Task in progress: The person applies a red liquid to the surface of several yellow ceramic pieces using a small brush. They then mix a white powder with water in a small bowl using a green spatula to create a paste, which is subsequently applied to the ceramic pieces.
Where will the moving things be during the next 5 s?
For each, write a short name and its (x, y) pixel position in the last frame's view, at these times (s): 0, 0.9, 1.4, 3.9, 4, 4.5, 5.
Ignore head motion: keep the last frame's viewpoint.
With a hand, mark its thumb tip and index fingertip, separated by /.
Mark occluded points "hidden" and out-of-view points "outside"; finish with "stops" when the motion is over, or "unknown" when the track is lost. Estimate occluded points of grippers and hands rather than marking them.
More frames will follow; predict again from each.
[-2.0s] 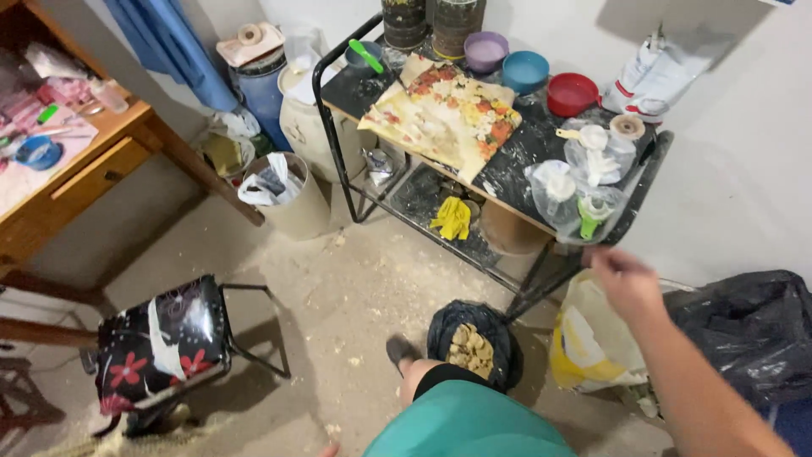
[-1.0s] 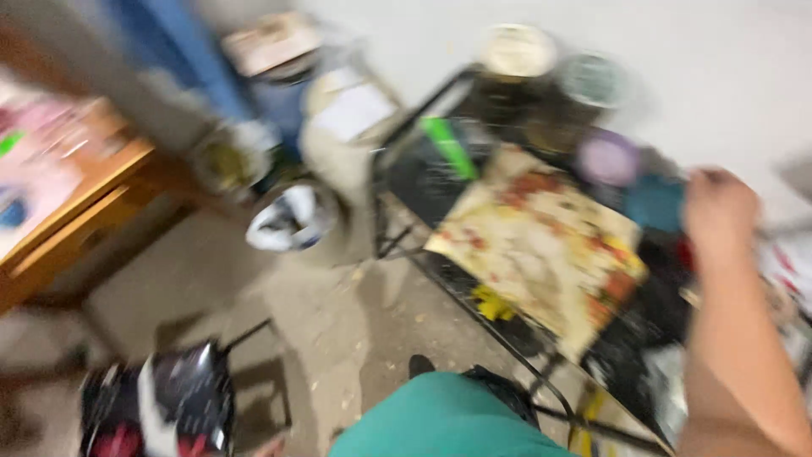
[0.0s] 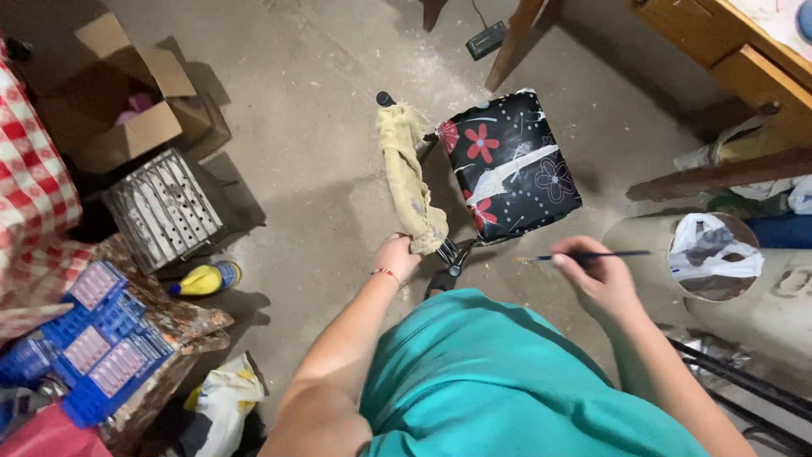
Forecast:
thin dark paintbrush: (587, 255) (440, 227) (685, 238) hidden hidden hidden hidden
pale yellow rag: (409, 180) (411, 184) (448, 189) hidden hidden hidden hidden
left hand: (418, 255)/(413, 249) (401, 258)/(391, 249) (448, 174)/(439, 168) (783, 445)/(793, 445) outside outside outside
right hand: (552, 262)/(551, 252) (421, 237)/(417, 238) (652, 224)/(647, 211) outside outside outside outside

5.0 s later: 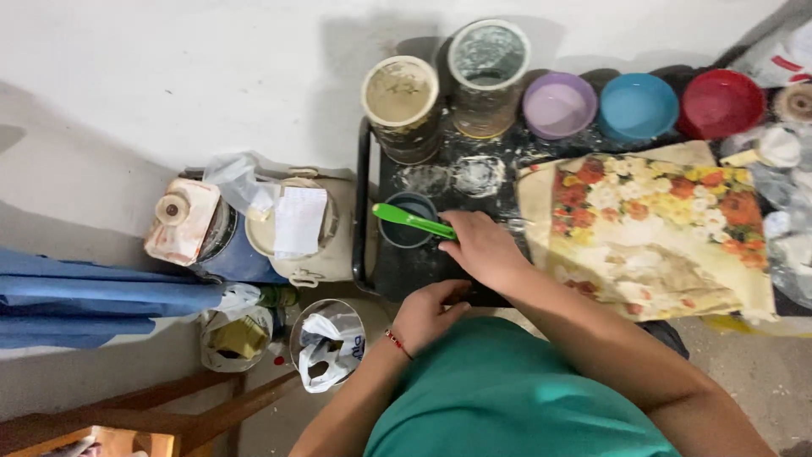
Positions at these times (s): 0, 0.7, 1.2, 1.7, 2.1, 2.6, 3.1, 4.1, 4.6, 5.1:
green-handled spatula: (419, 222) (471, 197) (506, 320) outside outside (566, 300) (522, 261) (447, 256) (464, 251) (468, 260)
small gray mixing bowl: (407, 220) (411, 222) (496, 258) (782, 401) (809, 437) (540, 277) (510, 244) stops
dark canister with cream rim and pale powder: (403, 108) (403, 108) (403, 108) (403, 108) (403, 108) (403, 108) (406, 109) (416, 259) (433, 255) (434, 254)
left hand: (473, 306)/(470, 283) (402, 238)/(389, 216) (473, 268)/(477, 235) (592, 376)/(609, 349) (590, 379)/(605, 356) (527, 322)/(535, 310) (386, 137)/(362, 102) (404, 308)/(390, 274) (439, 309)/(427, 276) (448, 307)/(434, 276)
right hand: (444, 244)/(444, 213) (489, 208)/(493, 195) (530, 313)/(511, 267) outside/(785, 447) outside (558, 322)/(552, 309) (524, 283)/(523, 260) (464, 279)/(453, 262) (462, 260)/(455, 249) (468, 255)/(462, 255)

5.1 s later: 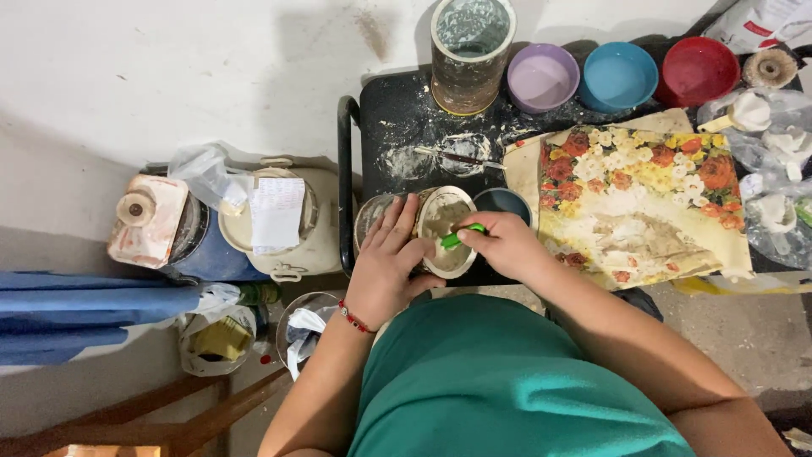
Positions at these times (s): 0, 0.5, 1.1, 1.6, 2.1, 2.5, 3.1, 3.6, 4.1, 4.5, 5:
green-handled spatula: (458, 236) (473, 234) (541, 208) (484, 226) (459, 239) (476, 233) (531, 220) (450, 228) (462, 244) (475, 239) (547, 203)
left hand: (445, 282)/(429, 251) (445, 282)/(430, 252) (431, 266)/(410, 237) (444, 277)/(424, 247) (448, 282)/(431, 252) (452, 283)/(437, 256) (442, 276)/(423, 248) (450, 283)/(435, 255) (455, 289)/(443, 260) (456, 286)/(440, 262) (439, 273)/(416, 246)
right hand: (461, 228)/(454, 229) (489, 223)/(483, 223) (568, 211)/(563, 205) (505, 235)/(488, 222) (470, 235)/(466, 232) (495, 223)/(493, 220) (545, 233)/(535, 218) (464, 238)/(465, 237) (470, 236)/(467, 233) (492, 230)/(486, 224) (575, 206)/(571, 198)

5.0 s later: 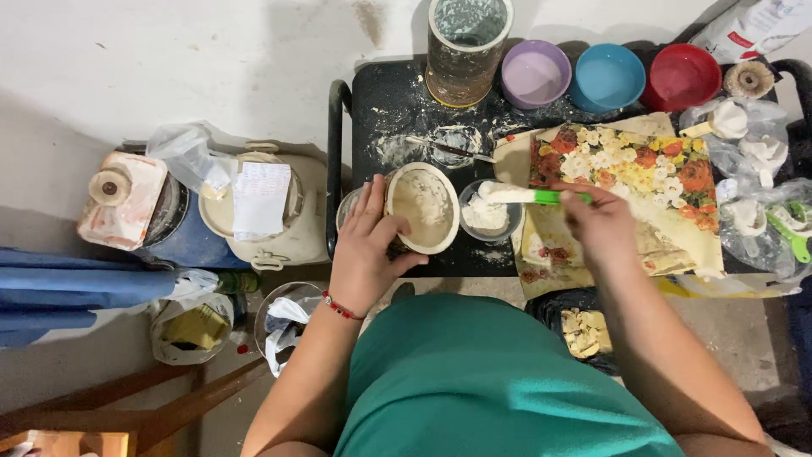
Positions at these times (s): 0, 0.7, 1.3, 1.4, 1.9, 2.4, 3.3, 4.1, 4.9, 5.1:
green-handled spatula: (535, 196) (516, 211) (446, 236) (447, 238) (461, 228) (537, 193) (522, 203) (457, 220) (520, 209) (519, 206)
dark canister with cream rim and pale powder: (409, 211) (410, 215) (417, 223) (417, 224) (416, 223) (408, 213) (407, 215) (411, 222) (396, 209) (378, 171)
left hand: (426, 261)/(404, 232) (430, 264)/(409, 237) (439, 275)/(429, 249) (439, 274)/(427, 248) (440, 276)/(424, 250) (428, 262)/(405, 235) (426, 265)/(405, 239) (435, 271)/(417, 244) (403, 259)/(380, 235) (382, 213)/(353, 191)
right hand: (563, 199)/(559, 191) (531, 216)/(521, 210) (444, 244)/(457, 246) (441, 231)/(441, 233) (478, 221)/(472, 217) (566, 191)/(561, 184) (543, 201)/(530, 194) (480, 211)/(473, 203) (531, 213)/(524, 205) (547, 192)/(529, 209)

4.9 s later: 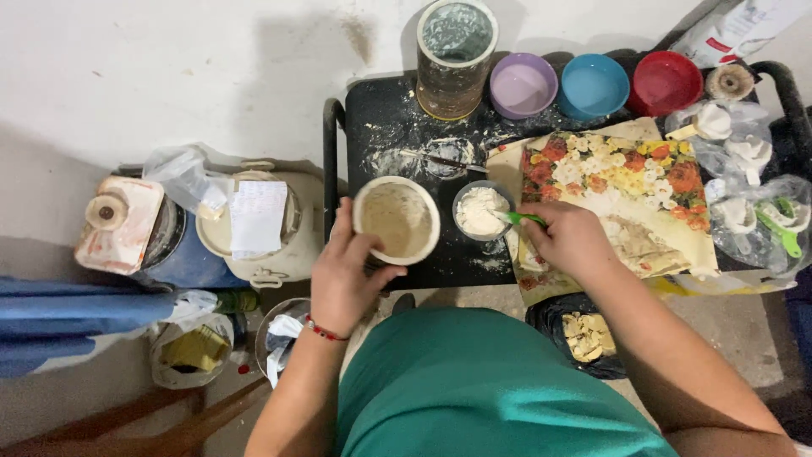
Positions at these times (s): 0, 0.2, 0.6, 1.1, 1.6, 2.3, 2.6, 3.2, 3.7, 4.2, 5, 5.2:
green-handled spatula: (515, 218) (515, 216) (507, 231) (492, 240) (492, 240) (492, 240) (492, 240) (492, 240) (492, 240) (492, 240) (508, 218) (508, 205)
dark canister with cream rim and pale powder: (393, 223) (374, 188) (369, 77) stops
purple bowl: (523, 85) (523, 85) (523, 85) (523, 85) (519, 85) (524, 175) (513, 178) (513, 165) (515, 161) (524, 88) (519, 83) (519, 83)
left hand: (402, 272)/(379, 249) (380, 228)/(350, 207) (378, 101)/(350, 89) (411, 174)/(387, 136) (446, 223)/(442, 199) (438, 243)/(437, 212) (444, 253)/(443, 221) (439, 256)/(435, 225) (442, 260)/(436, 231) (422, 269)/(421, 247) (473, 240)/(451, 173) (479, 240)/(460, 172)
right hand: (527, 221)/(519, 214) (541, 201)/(525, 217) (502, 218)/(504, 217) (519, 134)/(540, 102) (512, 124)/(521, 116) (540, 218)/(544, 208) (532, 221)/(534, 210) (540, 203)/(539, 202) (544, 198)/(540, 198) (520, 119)/(528, 119) (498, 226)/(494, 208) (504, 209)/(496, 199)

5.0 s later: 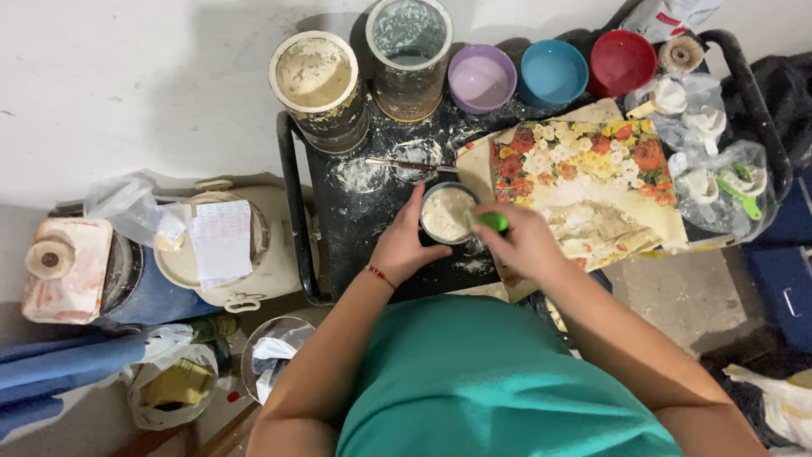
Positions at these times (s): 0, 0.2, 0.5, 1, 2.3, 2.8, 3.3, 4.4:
green-handled spatula: (485, 220) (483, 207) (491, 219) (472, 211) (472, 216) (469, 227) stops
light blue bowl: (553, 72) (553, 72) (553, 72) (553, 72) (553, 72) (553, 72) (547, 76) (507, 189)
left hand: (453, 248)/(422, 180) (459, 248)/(431, 178) (456, 248)/(431, 184) (456, 243)/(431, 184) (456, 239)/(434, 187) (456, 241)/(432, 184) (403, 311)/(368, 254) (426, 287)/(425, 243)
right hand: (477, 232)/(470, 214) (480, 213)/(471, 202) (480, 228)/(470, 216) (462, 220)/(454, 210) (460, 226)/(456, 220) (479, 229)/(459, 209) (534, 105)/(542, 106) (518, 231)/(532, 216)

